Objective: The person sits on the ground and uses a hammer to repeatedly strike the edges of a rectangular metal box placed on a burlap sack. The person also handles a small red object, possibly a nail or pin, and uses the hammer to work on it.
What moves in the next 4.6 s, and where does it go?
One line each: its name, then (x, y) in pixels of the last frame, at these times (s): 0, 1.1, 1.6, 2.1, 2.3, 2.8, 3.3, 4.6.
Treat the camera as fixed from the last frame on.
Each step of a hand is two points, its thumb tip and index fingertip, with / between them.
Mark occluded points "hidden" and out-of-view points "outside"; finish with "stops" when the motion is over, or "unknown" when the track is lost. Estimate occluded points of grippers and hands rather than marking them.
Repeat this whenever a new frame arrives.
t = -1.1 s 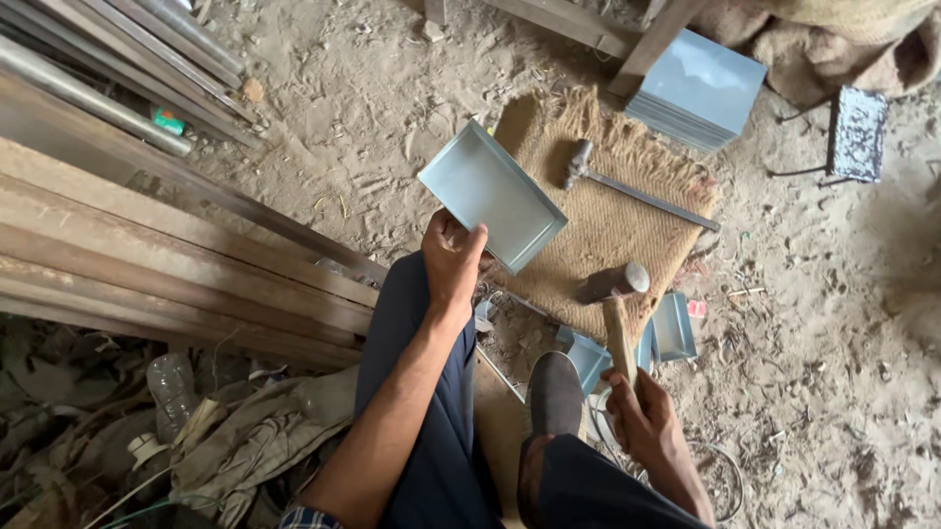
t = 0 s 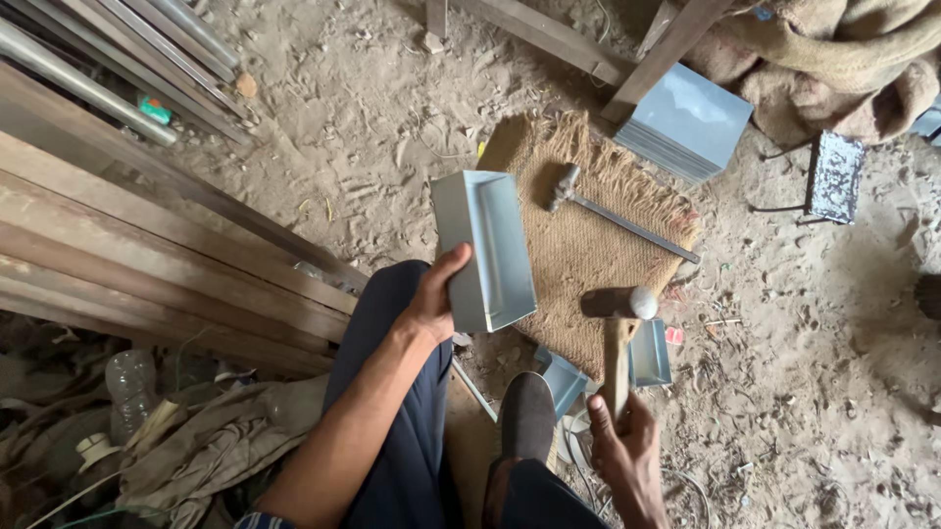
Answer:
rectangular metal box: (484, 250) (517, 259) (525, 249) (529, 262) (534, 255) (537, 259) (532, 256) (503, 258)
heavy hammer with wooden handle: (617, 335) (624, 186) (633, 197) stops
small ball-peen hammer with metal handle: (610, 216) (610, 216) (594, 205) (606, 233) (643, 285) (624, 302) (675, 305) (543, 338)
left hand: (460, 247)/(489, 239) (520, 285)/(503, 200) (542, 298)/(476, 200) (554, 302)/(485, 226) (552, 304)/(493, 219) (550, 309)/(500, 223) (545, 305)/(496, 222) (551, 292)/(539, 278)
right hand: (596, 394)/(599, 412) (650, 232)/(658, 201) (620, 238)/(640, 223) (639, 279)/(626, 280) (671, 338)/(649, 354) (668, 365)/(661, 362) (686, 345)/(663, 358) (545, 366)/(518, 379)

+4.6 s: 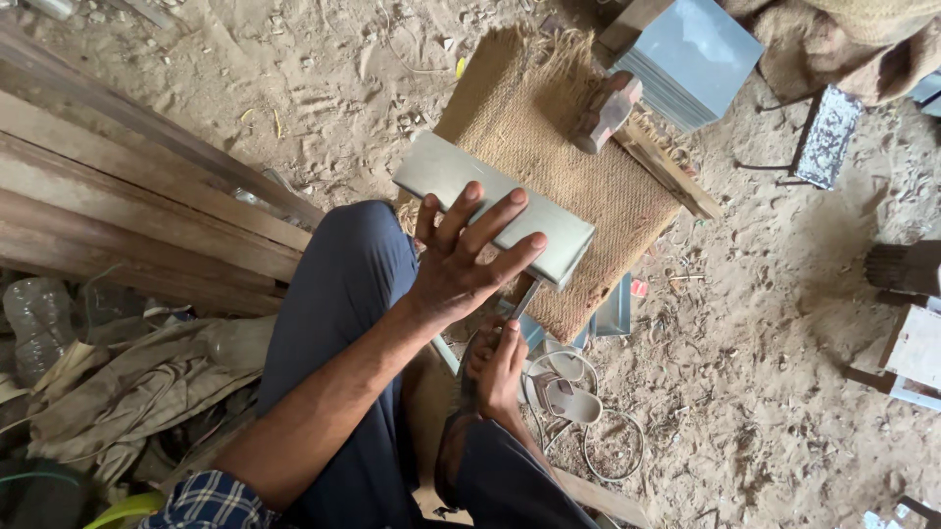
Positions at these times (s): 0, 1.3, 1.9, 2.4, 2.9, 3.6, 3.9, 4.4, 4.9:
small ball-peen hammer with metal handle: (525, 298) (544, 286) (536, 297) stops
left hand: (543, 251)/(538, 238) (504, 251)/(482, 152) (425, 157)/(508, 139) (427, 157)/(518, 146) (429, 159)/(522, 147) (426, 160)/(523, 154) (423, 157)/(510, 148) (447, 167)/(495, 168) (486, 185)/(449, 123)

